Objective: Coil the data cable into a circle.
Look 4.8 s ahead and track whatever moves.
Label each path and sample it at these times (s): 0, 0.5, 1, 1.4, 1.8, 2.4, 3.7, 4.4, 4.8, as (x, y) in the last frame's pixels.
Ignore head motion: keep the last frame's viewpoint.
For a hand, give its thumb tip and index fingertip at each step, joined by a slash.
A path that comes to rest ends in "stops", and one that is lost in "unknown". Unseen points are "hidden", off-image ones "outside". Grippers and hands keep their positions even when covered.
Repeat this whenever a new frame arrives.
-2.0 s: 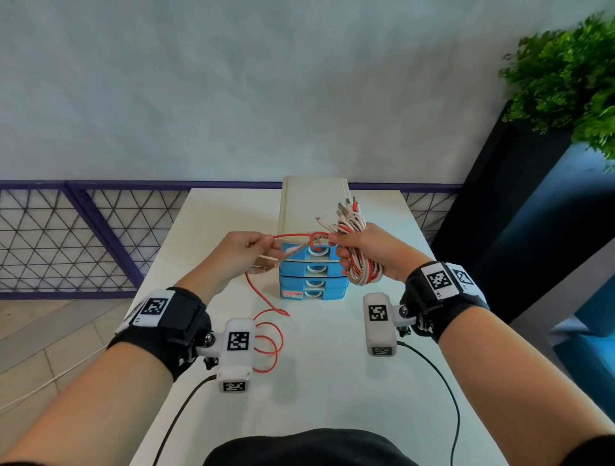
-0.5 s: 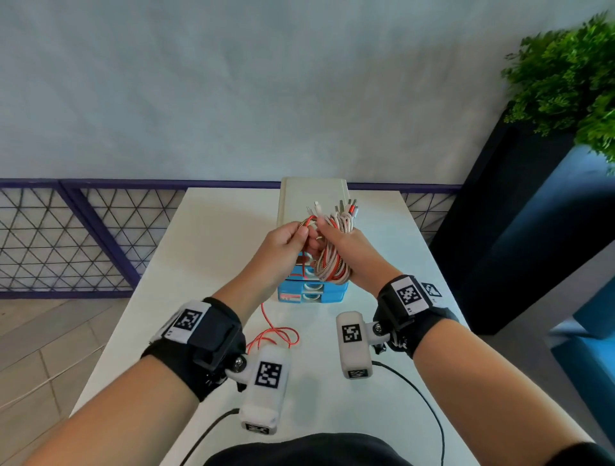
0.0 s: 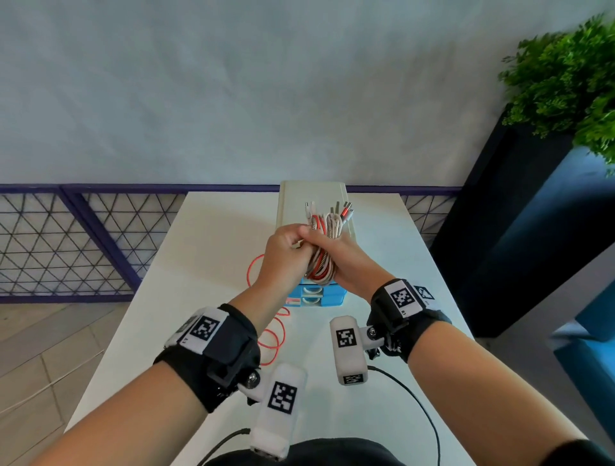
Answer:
bundle of red and white data cables: (325, 247) (326, 252) (348, 232) (353, 222) (331, 247) (346, 248) (328, 265) (333, 259) (338, 256)
left hand: (311, 231)/(320, 224) (335, 255)/(331, 248) (284, 259)/(287, 280) (318, 294)/(319, 324) (304, 241)/(303, 244) (297, 243)/(306, 248) (317, 264)/(307, 255) (312, 254)/(319, 257) (319, 268)/(315, 290)
right hand: (298, 231)/(299, 236) (311, 230)/(300, 239) (334, 224)/(333, 219) (339, 201)/(341, 204) (310, 243)/(306, 245) (323, 232)/(329, 242) (304, 256)/(301, 261) (312, 226)/(313, 248) (325, 244)/(326, 246)

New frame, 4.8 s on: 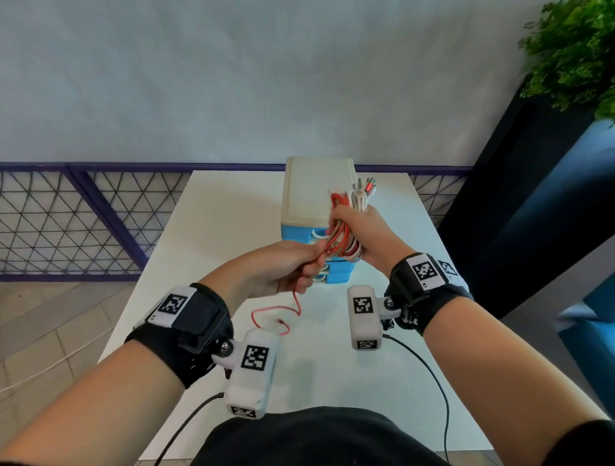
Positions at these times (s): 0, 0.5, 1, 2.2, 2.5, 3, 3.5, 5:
bundle of red and white data cables: (346, 229) (351, 226) (343, 232) (353, 212) (373, 202) (347, 235) (355, 225) (339, 244)
left hand: (327, 240)/(323, 262) (312, 227)/(310, 236) (320, 216)/(309, 223) (329, 230)/(316, 257) (303, 262)/(308, 281) (320, 226)/(317, 221) (304, 220)/(313, 232) (311, 247)/(336, 192)
right hand: (332, 218)/(333, 219) (331, 213)/(328, 218) (323, 229)/(317, 229) (337, 204)/(336, 198) (357, 189)/(357, 184) (325, 230)/(316, 237) (331, 208)/(337, 215) (313, 237)/(312, 239)

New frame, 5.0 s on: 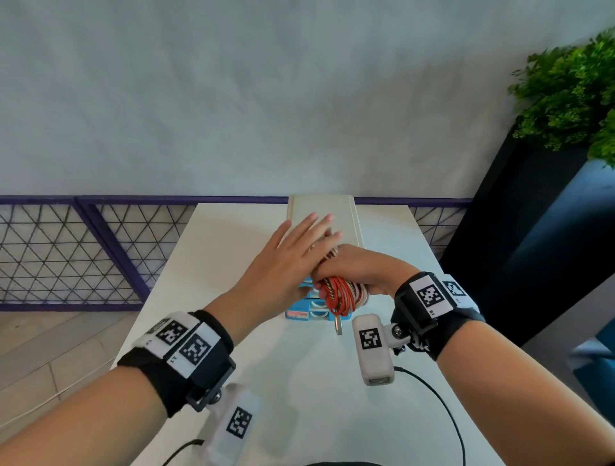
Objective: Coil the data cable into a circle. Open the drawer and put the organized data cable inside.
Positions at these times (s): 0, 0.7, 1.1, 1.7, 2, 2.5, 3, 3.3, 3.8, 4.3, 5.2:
bundle of red and white data cables: (340, 286) (341, 308) (324, 298) (314, 313) (319, 315) (314, 292) (323, 299) (344, 267) (320, 284) (329, 290) (316, 285)
blue plastic drawer: (318, 279) (318, 279) (318, 279) (318, 279) (318, 279) (325, 278) (316, 288) (327, 290) (327, 300) (325, 293) (320, 297)
left hand: (312, 289)/(337, 235) (312, 287)/(320, 276) (315, 297)/(320, 279) (312, 304)/(312, 291) (315, 319)/(316, 306) (294, 259)/(305, 256) (297, 266)/(302, 262) (302, 293)/(306, 260) (309, 314)/(313, 260) (313, 316)/(307, 260) (313, 275)/(315, 268)
right hand: (315, 280)/(314, 282) (306, 307)/(310, 301) (315, 319)/(320, 293) (320, 323)/(323, 284) (327, 322)/(323, 308) (326, 306)/(322, 285) (332, 321)/(328, 300) (348, 294)/(346, 271) (336, 301)/(339, 284) (339, 310)/(337, 287) (305, 288)/(324, 280)

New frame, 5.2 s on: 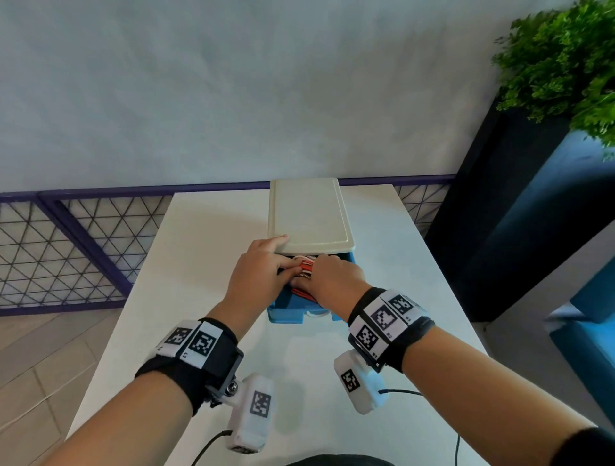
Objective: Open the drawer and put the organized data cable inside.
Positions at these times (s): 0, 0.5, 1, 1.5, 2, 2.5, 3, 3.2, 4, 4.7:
blue plastic drawer: (307, 293) (305, 294) (310, 294) (306, 295) (311, 295) (313, 292) (311, 291) (311, 289) (308, 287) (311, 261)
left hand: (300, 265)/(301, 257) (300, 277)/(299, 256) (302, 303)/(304, 281) (303, 295)/(291, 270) (302, 315)/(297, 249) (304, 309)/(302, 251) (300, 307)/(295, 263) (300, 302)/(297, 271) (302, 289)/(302, 240) (279, 278)/(289, 266)
right hand: (293, 279)/(312, 268) (323, 272)/(329, 258) (311, 273)/(317, 254) (315, 267)/(316, 266) (304, 278)/(319, 274) (313, 268)/(320, 270) (317, 267)/(314, 264) (313, 265)/(313, 263) (311, 267)/(319, 259) (328, 243)/(316, 240)

